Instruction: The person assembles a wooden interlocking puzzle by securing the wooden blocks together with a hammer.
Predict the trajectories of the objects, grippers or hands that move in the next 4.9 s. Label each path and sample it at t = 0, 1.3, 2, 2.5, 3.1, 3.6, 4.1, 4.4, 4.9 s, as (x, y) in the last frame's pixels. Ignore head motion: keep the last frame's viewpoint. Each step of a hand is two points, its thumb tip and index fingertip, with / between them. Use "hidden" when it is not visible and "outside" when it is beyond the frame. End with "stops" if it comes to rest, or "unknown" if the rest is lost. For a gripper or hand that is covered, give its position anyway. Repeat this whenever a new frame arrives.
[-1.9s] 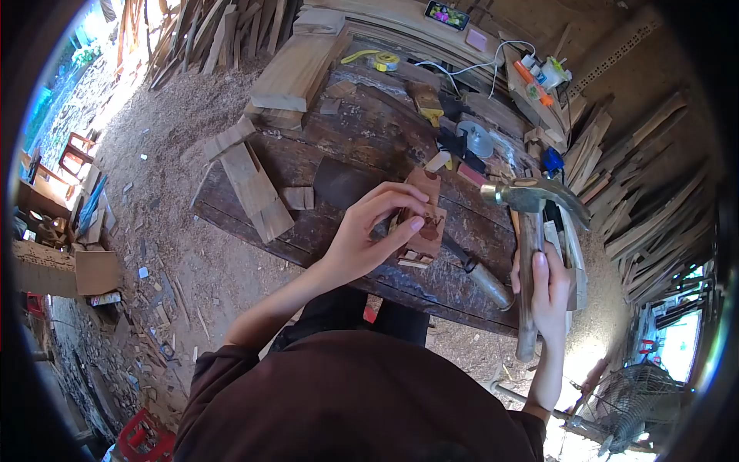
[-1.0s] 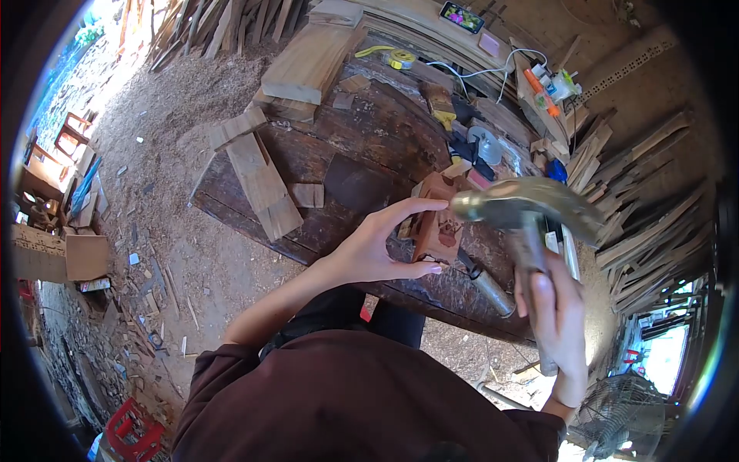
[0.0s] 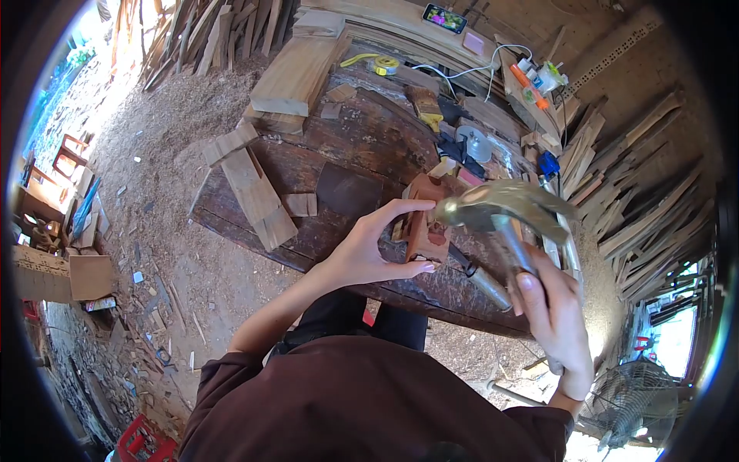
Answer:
claw hammer with wooden handle: (514, 248) (515, 261) (544, 257) (532, 251) (521, 250) (530, 247) (515, 258) (538, 263) (514, 275)
reddish wooden interlocking puzzle assembly: (427, 221) (439, 225) (443, 228) (435, 223) stops
left hand: (426, 269)/(430, 204) (433, 281)/(461, 220) (431, 279)/(462, 223) (435, 267)/(443, 220) (429, 268)/(440, 222) (430, 271)/(440, 224) (430, 272)/(441, 221) (429, 271)/(440, 223) (435, 273)/(444, 227)
right hand: (516, 282)/(514, 252) (512, 269)/(523, 248) (539, 263)/(548, 240) (539, 270)/(532, 239) (528, 273)/(520, 246) (537, 270)/(528, 242) (524, 284)/(522, 248) (542, 289)/(539, 263) (519, 291)/(513, 273)

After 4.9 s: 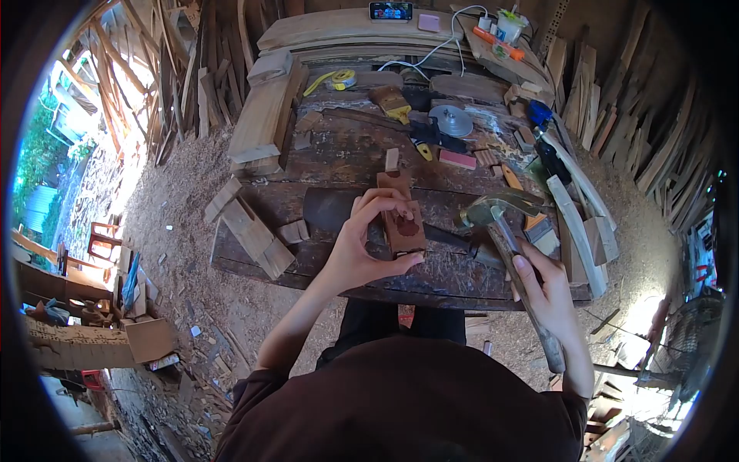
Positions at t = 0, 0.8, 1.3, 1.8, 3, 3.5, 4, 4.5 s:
claw hammer with wooden handle: (508, 245) (514, 232) (502, 209) (479, 212) (503, 211) (501, 233) (472, 234) (479, 206)
right hand: (517, 261)/(509, 243) (530, 253)/(516, 227) (525, 236)/(510, 198) (499, 239)/(494, 225) (511, 222)/(509, 213) (510, 246)/(507, 245) (490, 256)/(484, 212) (499, 241)/(495, 202)

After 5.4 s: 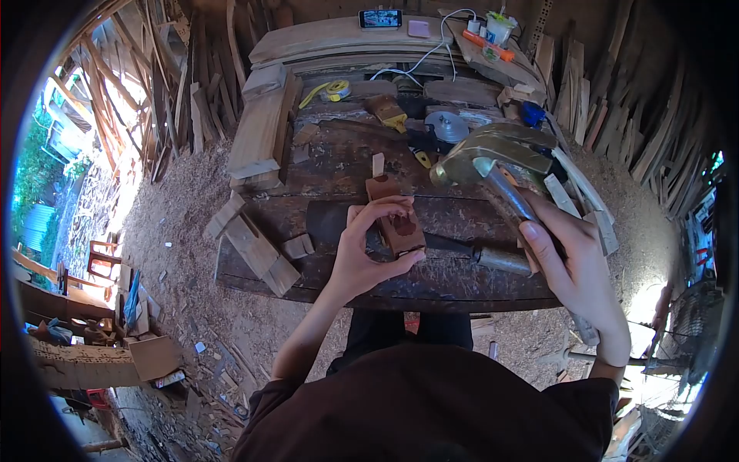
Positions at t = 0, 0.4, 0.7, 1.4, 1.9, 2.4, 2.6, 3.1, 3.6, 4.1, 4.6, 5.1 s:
claw hammer with wooden handle: (508, 202) (461, 219) (482, 198) (493, 207) (501, 216) (498, 218) (499, 217) (515, 228) stops
reddish wooden interlocking puzzle assembly: (395, 216) (393, 216) (392, 215) (396, 216) (395, 216) (398, 214) (400, 212) (395, 209) (439, 216) (467, 220) (440, 239) (445, 238)
left hand: (418, 257)/(408, 215) (410, 255)/(396, 222) (414, 255)/(401, 220) (416, 253)/(401, 219) (413, 252)/(402, 204) (411, 255)/(405, 206) (412, 248)/(395, 202) (409, 234)/(367, 167) (452, 250)/(429, 188) (470, 286)/(470, 195) (440, 279)/(445, 208) (446, 277)/(452, 210)
right hand: (523, 230)/(520, 195) (479, 253)/(474, 211) (498, 226)/(492, 189) (511, 236)/(504, 205) (502, 223)/(500, 195) (492, 226)/(486, 197) (489, 226)/(484, 199) (408, 252)/(411, 173) (450, 248)/(450, 207) (470, 248)/(477, 208) (458, 263)/(460, 226) (458, 265)/(462, 224)

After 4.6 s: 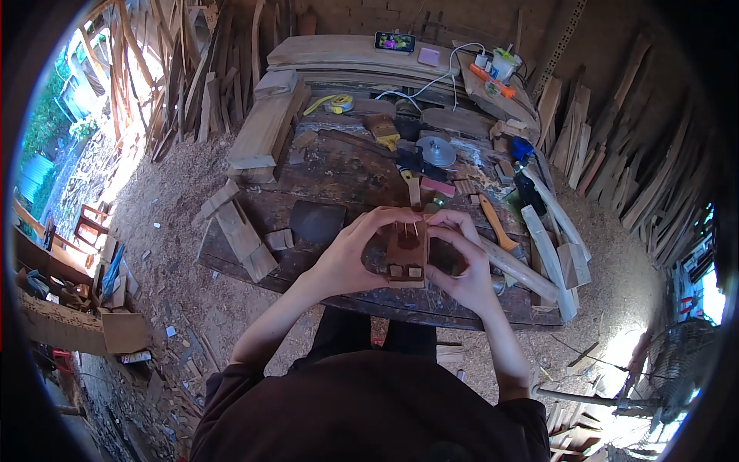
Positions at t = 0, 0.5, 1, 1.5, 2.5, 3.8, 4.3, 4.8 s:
claw hammer with wooden handle: (479, 243) (479, 243) (479, 243) (479, 243) (474, 232) (444, 227) (426, 234) (412, 227)
reddish wooden interlocking puzzle assembly: (406, 244) (411, 243) (411, 241) (382, 219) (368, 232) (360, 227) (366, 226) (365, 222)
left hand: (402, 280)/(412, 215) (407, 280)/(418, 217) (402, 276)/(409, 211) (379, 244)/(372, 208) (370, 241)/(368, 231) (383, 264)/(361, 213) (393, 264)/(368, 214) (391, 262)/(364, 212)
right hand: (422, 271)/(427, 234) (422, 272)/(428, 233) (420, 271)/(428, 232) (415, 241)/(409, 200) (472, 251)/(467, 232) (451, 251)/(447, 208) (440, 250)/(438, 207) (424, 255)/(410, 207)

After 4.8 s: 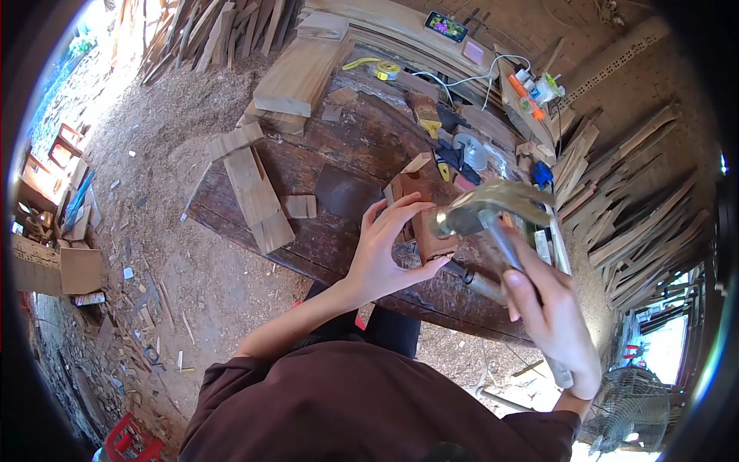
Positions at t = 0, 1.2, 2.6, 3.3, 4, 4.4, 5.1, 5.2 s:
claw hammer with wooden handle: (503, 248) (533, 230) (531, 226) (548, 230) (524, 249) (497, 258) (536, 249) (532, 247)
reddish wooden interlocking puzzle assembly: (424, 217) (431, 214) (431, 210) stops
left hand: (439, 265)/(429, 207) (440, 262)/(431, 204) (440, 256)/(430, 202) (442, 253)/(446, 208) (443, 254)/(442, 208) (441, 256)/(438, 209) (436, 253)/(431, 216) (437, 251)/(433, 215)
right hand: (508, 278)/(505, 227) (538, 255)/(533, 212) (535, 253)/(534, 205) (551, 255)/(552, 208) (523, 270)/(525, 234) (491, 265)/(498, 234) (535, 270)/(537, 230) (530, 269)/(532, 224)

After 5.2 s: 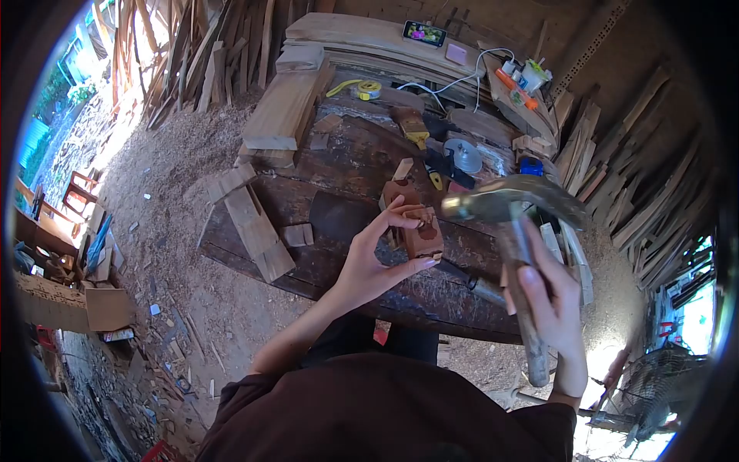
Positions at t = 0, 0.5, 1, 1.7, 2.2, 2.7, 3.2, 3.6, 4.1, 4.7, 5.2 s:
claw hammer with wooden handle: (517, 246) (469, 242) (502, 230) (478, 234) (506, 217) (473, 228) (503, 218) (507, 208) (537, 209) (489, 258) (494, 260)
reddish wooden interlocking puzzle assembly: (415, 218) (413, 218) (410, 213) (411, 211) (410, 210) (411, 211) (411, 207) (408, 206) (413, 205) (418, 206) (429, 213)
left hand: (425, 262)/(415, 228) (425, 262)/(414, 229) (426, 257)/(412, 219) (428, 254)/(412, 214) (428, 255)/(413, 215) (427, 253)/(413, 216) (428, 254)/(415, 213) (425, 250)/(411, 213) (428, 249)/(418, 204) (426, 249)/(420, 203) (426, 205)/(422, 195)
right hand: (515, 270)/(514, 222) (481, 270)/(471, 215) (509, 260)/(505, 201) (487, 262)/(479, 209) (514, 241)/(511, 187) (486, 244)/(477, 194) (507, 243)/(499, 190) (510, 236)/(507, 180) (546, 231)/(546, 174) (489, 270)/(490, 238) (500, 283)/(496, 249)

